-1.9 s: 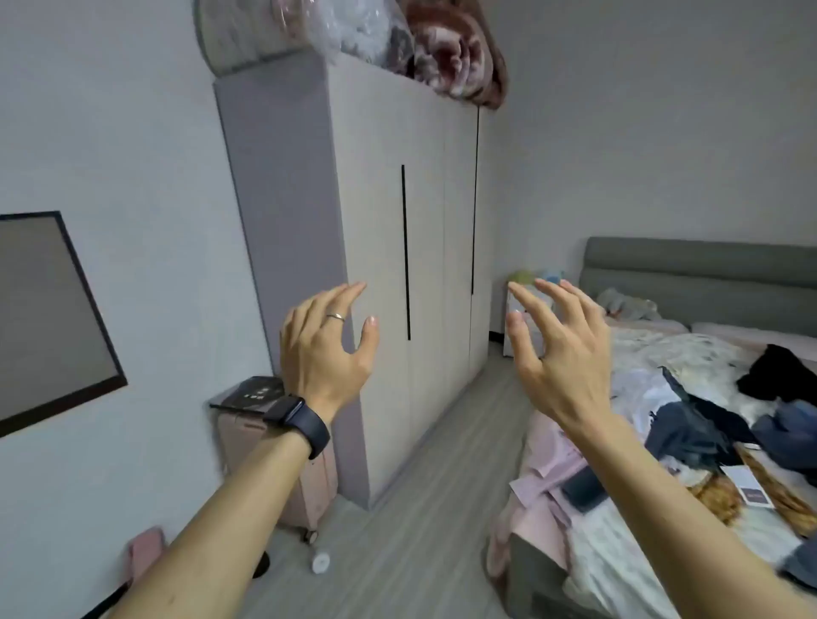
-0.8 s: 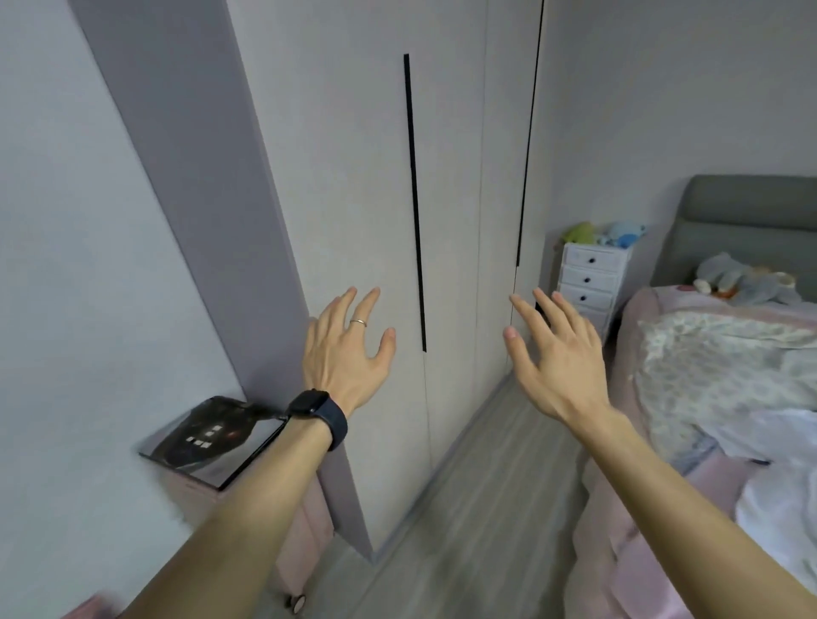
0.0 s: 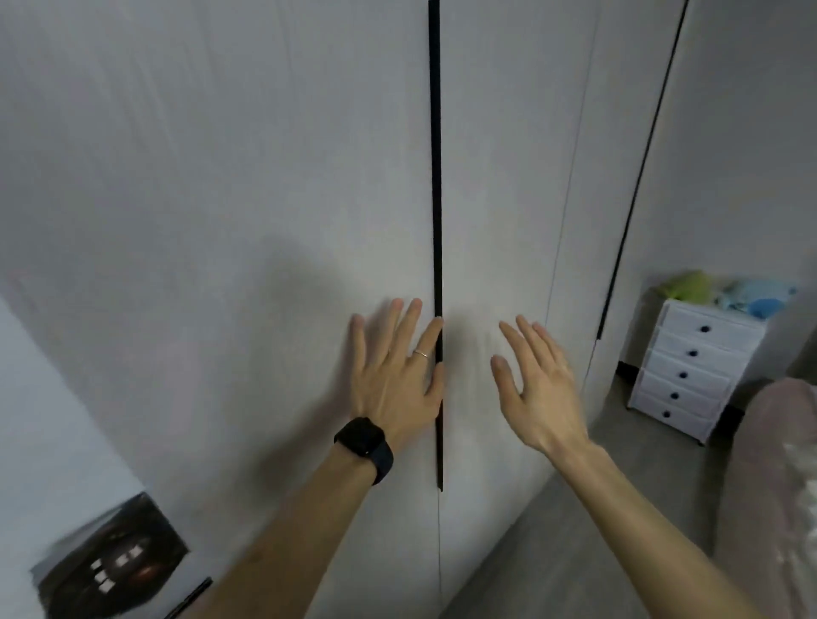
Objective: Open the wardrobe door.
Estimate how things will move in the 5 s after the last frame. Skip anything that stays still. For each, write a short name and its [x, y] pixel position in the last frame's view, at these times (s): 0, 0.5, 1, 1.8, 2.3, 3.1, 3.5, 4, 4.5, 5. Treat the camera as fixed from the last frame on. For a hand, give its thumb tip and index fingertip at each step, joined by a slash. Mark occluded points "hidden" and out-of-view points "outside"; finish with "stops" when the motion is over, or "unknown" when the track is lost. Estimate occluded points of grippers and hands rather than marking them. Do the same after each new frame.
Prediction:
wardrobe door with long black handle: [255, 268] [255, 268] [255, 268] [294, 331] [269, 555] outside outside stops
plain wardrobe door without handle: [504, 255] [504, 255] [504, 255] [504, 255] [504, 255] [504, 255] [504, 255] [504, 255] [466, 247] [479, 259]
left hand: [435, 365]/[428, 321] [441, 286]/[408, 248] [430, 268]/[407, 221] [529, 310]/[504, 255] [643, 502]/[592, 478] unknown
right hand: [499, 360]/[505, 328] [469, 251]/[466, 212] [452, 240]/[456, 195] [519, 347]/[492, 322] [567, 549]/[514, 529] outside [524, 548]/[477, 511] [492, 283]/[483, 252] [471, 248]/[478, 205] [511, 307]/[507, 259]

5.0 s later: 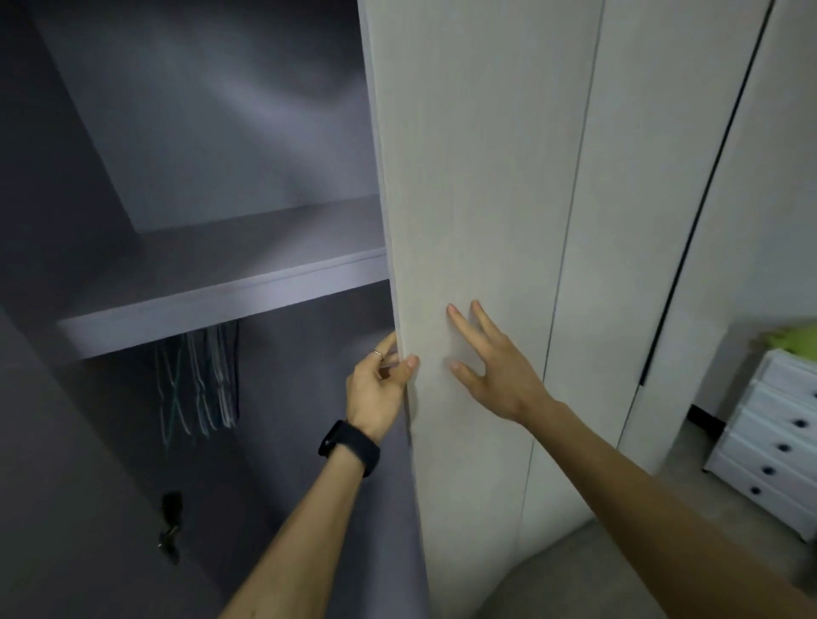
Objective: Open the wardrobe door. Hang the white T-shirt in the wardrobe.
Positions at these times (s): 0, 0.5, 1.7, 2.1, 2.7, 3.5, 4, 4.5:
plain wardrobe door without handle: [472, 294] [525, 371] [659, 326] [658, 319] outside stops
left hand: [412, 355]/[403, 328] [501, 427]/[498, 385] [711, 458]/[749, 396] [691, 450]/[744, 401] outside outside outside outside
right hand: [449, 356]/[453, 304] [492, 487]/[515, 430] [788, 486]/outside [787, 491]/outside outside unknown

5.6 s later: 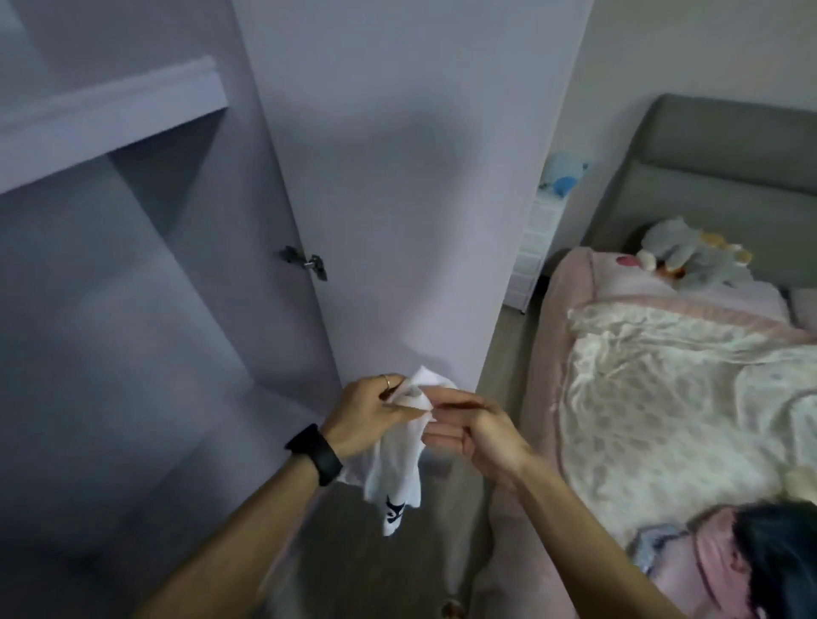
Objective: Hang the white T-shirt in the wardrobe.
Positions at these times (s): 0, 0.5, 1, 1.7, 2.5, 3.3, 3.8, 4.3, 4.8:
white T-shirt with black cat print: [398, 453] [339, 391] [263, 418] [167, 436] [157, 507] outside outside outside [230, 540]
purple wire hanger: hidden hidden outside outside outside outside outside outside [67, 448]
left hand: [427, 407]/[420, 400] [296, 320]/[309, 315] [59, 398]/[101, 373] [14, 485]/[10, 474] outside/[41, 451] outside outside outside [95, 526]/[99, 496]
right hand: [437, 420]/[419, 399] [334, 306]/[347, 313] [296, 265]/[270, 268] [192, 337]/[207, 342] [49, 426]/[49, 419] outside outside outside [201, 407]/[240, 426]

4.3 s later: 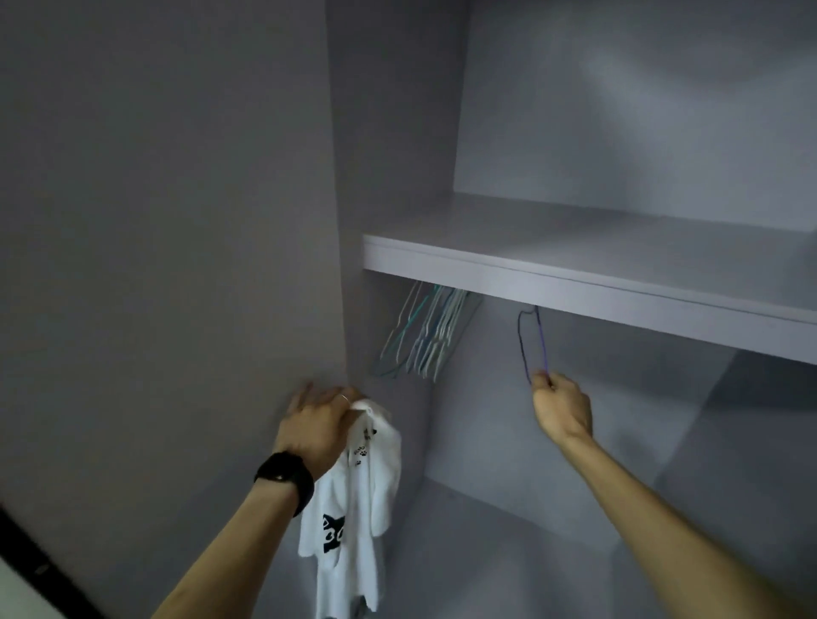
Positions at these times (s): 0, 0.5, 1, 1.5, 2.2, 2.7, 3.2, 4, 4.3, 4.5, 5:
white T-shirt with black cat print: [354, 498] outside outside outside [471, 600] [497, 579] [530, 550] [547, 549] [557, 582] [537, 582] outside
purple wire hanger: [532, 342] [544, 503] [619, 601] [561, 570] [658, 526] [672, 369] [606, 463] [587, 413] [581, 433] [566, 430] [555, 494]
left hand: [358, 403]/[362, 403] [487, 536]/[506, 525] outside/[573, 601] [510, 546]/[501, 547] [509, 442]/[504, 450] [545, 401]/[532, 412] [446, 332]/[437, 343] [492, 388]/[489, 385] [573, 415]/[564, 395] [562, 407]/[560, 419] [578, 456]/[574, 463]
right hand: [543, 376]/[536, 399] [624, 607]/outside [614, 511]/[607, 547] [541, 574]/[544, 566] [697, 491]/[677, 506] [708, 382]/[725, 421] [617, 455]/[643, 475] [577, 365]/[598, 395] [575, 361]/[580, 387] [652, 419]/[638, 422] [640, 507]/[635, 501]

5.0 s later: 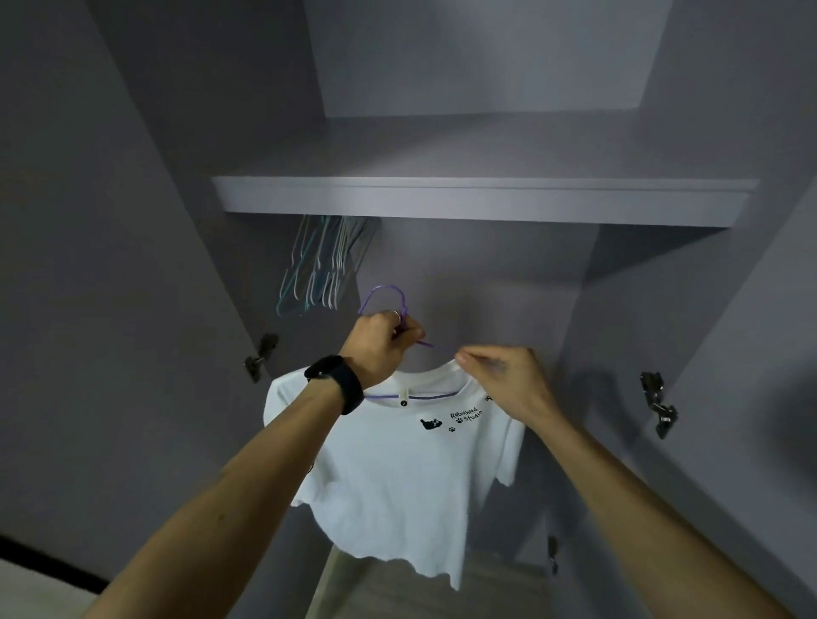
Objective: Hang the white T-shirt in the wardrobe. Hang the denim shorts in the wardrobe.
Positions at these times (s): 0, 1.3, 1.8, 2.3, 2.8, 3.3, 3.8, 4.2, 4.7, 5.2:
white T-shirt with black cat print: [402, 466] [534, 417] [559, 348] [575, 352] [570, 338] stops
purple wire hanger: [402, 364] [538, 316] [613, 262] [610, 258] [603, 257] [603, 257] hidden hidden hidden hidden
left hand: [413, 331]/[415, 337] [474, 249]/[475, 198] [486, 240]/[479, 197] [487, 240]/[478, 199] [487, 266]/[477, 198] [549, 462]/[550, 411] outside/[683, 608] outside unknown
right hand: [462, 357]/[460, 353] [575, 341]/[581, 347] [629, 295]/[638, 299] [635, 288]/[650, 290] [607, 292]/[612, 281] [623, 518]/[622, 502] outside outside unknown

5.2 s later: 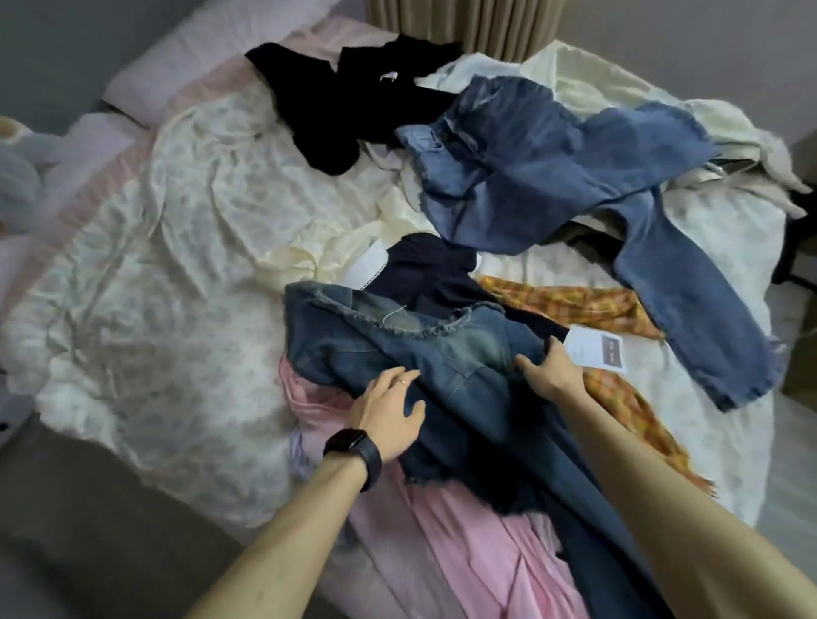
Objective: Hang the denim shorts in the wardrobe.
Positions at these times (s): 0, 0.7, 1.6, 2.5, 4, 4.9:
frayed dark denim garment: [466, 389] [480, 447] [325, 493] outside outside hidden
left hand: [420, 399]/[416, 368] [470, 495]/[454, 461] outside outside unknown
right hand: [516, 356]/[552, 342] [455, 554]/[471, 565] [274, 420]/[267, 411] outside unknown

